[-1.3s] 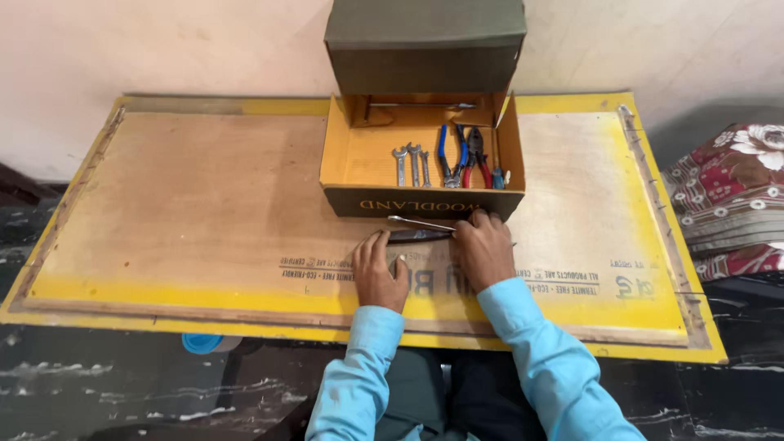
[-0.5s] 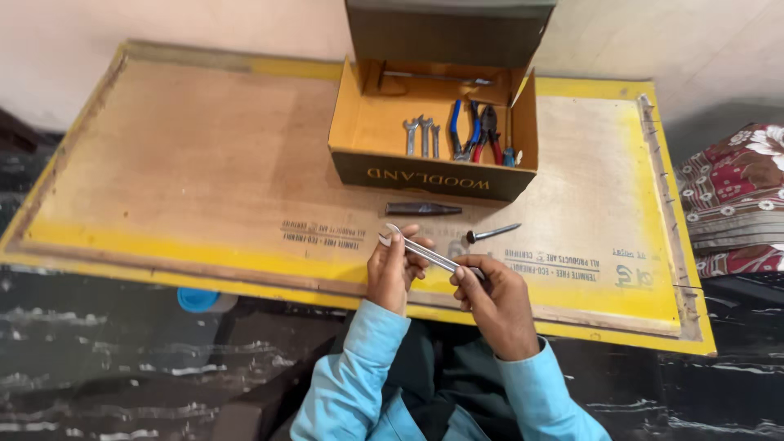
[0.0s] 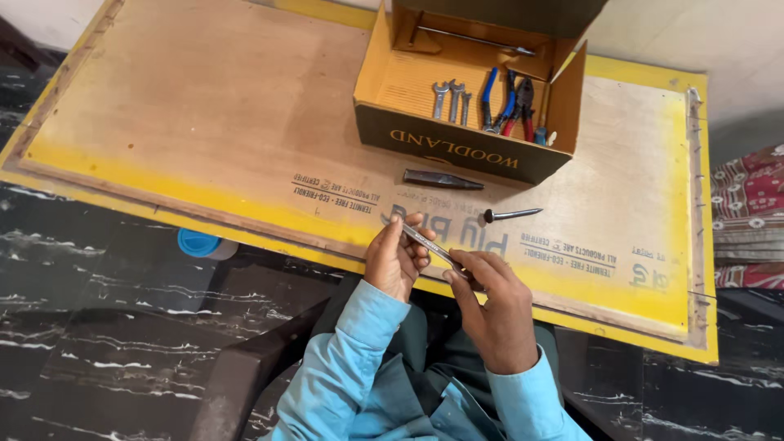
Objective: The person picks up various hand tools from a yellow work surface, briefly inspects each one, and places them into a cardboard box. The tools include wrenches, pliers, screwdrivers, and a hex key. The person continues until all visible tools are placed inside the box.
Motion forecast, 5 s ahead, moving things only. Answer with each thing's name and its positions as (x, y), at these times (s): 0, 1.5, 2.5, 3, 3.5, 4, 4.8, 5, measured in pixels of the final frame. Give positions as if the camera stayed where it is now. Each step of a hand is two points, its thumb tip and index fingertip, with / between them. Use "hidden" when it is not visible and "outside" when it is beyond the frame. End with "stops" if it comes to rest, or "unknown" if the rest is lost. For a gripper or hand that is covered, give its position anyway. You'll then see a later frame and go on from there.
large silver open-ended wrench: (431, 246) (429, 255) (431, 261) (436, 238) (452, 101) (434, 79) (421, 110) (421, 109)
left hand: (394, 219)/(417, 219) (411, 228)/(432, 228) (428, 235)/(428, 237) (426, 216)/(432, 220) (418, 147)/(417, 128) (409, 139)/(409, 106) (402, 135)/(405, 106) (401, 136)/(405, 107)
right hand: (451, 274)/(455, 253) (449, 284)/(429, 273) (438, 277)/(422, 273) (440, 257)/(433, 250) (457, 115)/(457, 105) (435, 87)/(445, 69) (424, 124)/(434, 105) (423, 125)/(432, 107)

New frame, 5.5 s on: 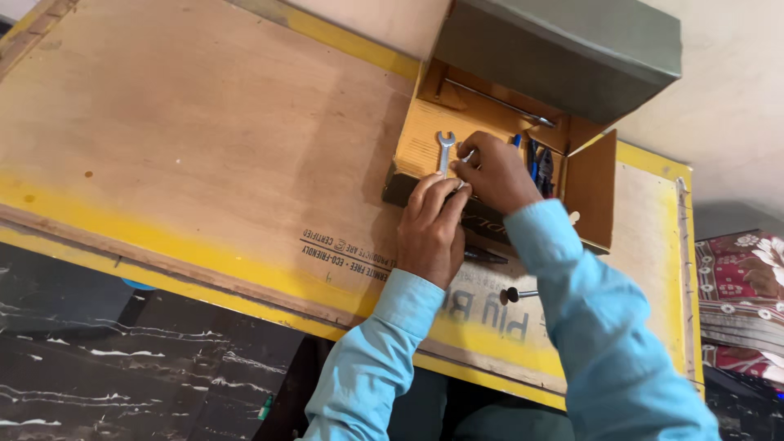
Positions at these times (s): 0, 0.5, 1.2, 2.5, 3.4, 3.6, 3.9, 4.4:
dark metal chisel: (477, 254) (477, 254) (478, 258) (463, 294) (481, 332) (485, 352) (483, 371) (487, 381)
left hand: (454, 213)/(465, 185) (460, 261)/(469, 233) (457, 296)/(465, 283) (446, 284)/(457, 267) (477, 325)/(477, 300) (481, 332)/(483, 305) (493, 337)/(486, 312) (499, 332)/(488, 317)
right hand: (455, 166)/(466, 153) (558, 295)/(565, 285) (525, 293)/(529, 276) (482, 327)/(483, 303) (502, 365)/(484, 351) (509, 368)/(488, 375) (508, 369)/(475, 383) (516, 368)/(485, 378)

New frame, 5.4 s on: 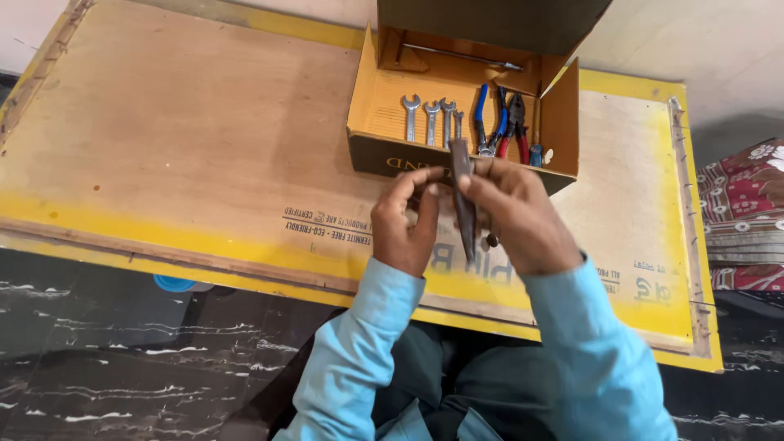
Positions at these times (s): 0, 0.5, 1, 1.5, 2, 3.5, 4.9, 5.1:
dark metal chisel: (463, 198) (437, 104) (407, 100) (399, 113) stops
large round-headed steel nail: (494, 240) (494, 240) (494, 240) (494, 240) (494, 240) (504, 239) (477, 227) (475, 227)
left hand: (432, 187)/(438, 172) (417, 147)/(415, 134) (411, 147)/(415, 135) (412, 149)/(415, 136) (410, 149)/(412, 139) (483, 251)/(482, 222) (473, 233)/(470, 215) (470, 228)/(468, 214)
right hand: (467, 181)/(456, 179) (438, 85)/(442, 95) (399, 82)/(413, 93) (387, 105)/(407, 79) (386, 119)/(404, 89) (537, 243)/(539, 234) (518, 237)/(514, 232) (514, 238)/(510, 238)

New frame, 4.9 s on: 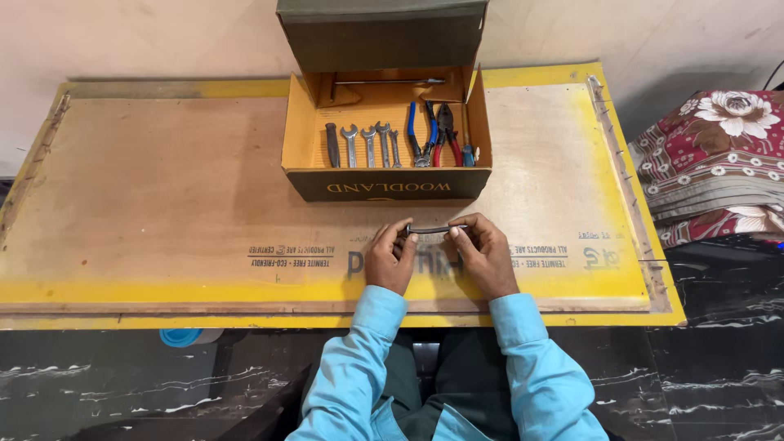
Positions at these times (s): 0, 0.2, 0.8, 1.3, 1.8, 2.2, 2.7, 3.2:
large round-headed steel nail: (431, 230) (429, 231) (419, 235) (417, 243) (422, 237) (423, 224) (398, 197) (336, 129)
left hand: (414, 236)/(409, 220) (410, 232)/(407, 220) (403, 230)/(398, 217) (416, 235)/(396, 206) (430, 248)/(404, 196) (423, 246)/(415, 231) (398, 227)/(393, 218) (363, 198)/(357, 188)
right hand: (453, 231)/(451, 228) (449, 233)/(448, 234) (438, 237)/(440, 245) (435, 238)/(431, 230) (419, 244)/(422, 221) (421, 215)/(422, 195) (397, 171)/(398, 156) (340, 93)/(346, 90)

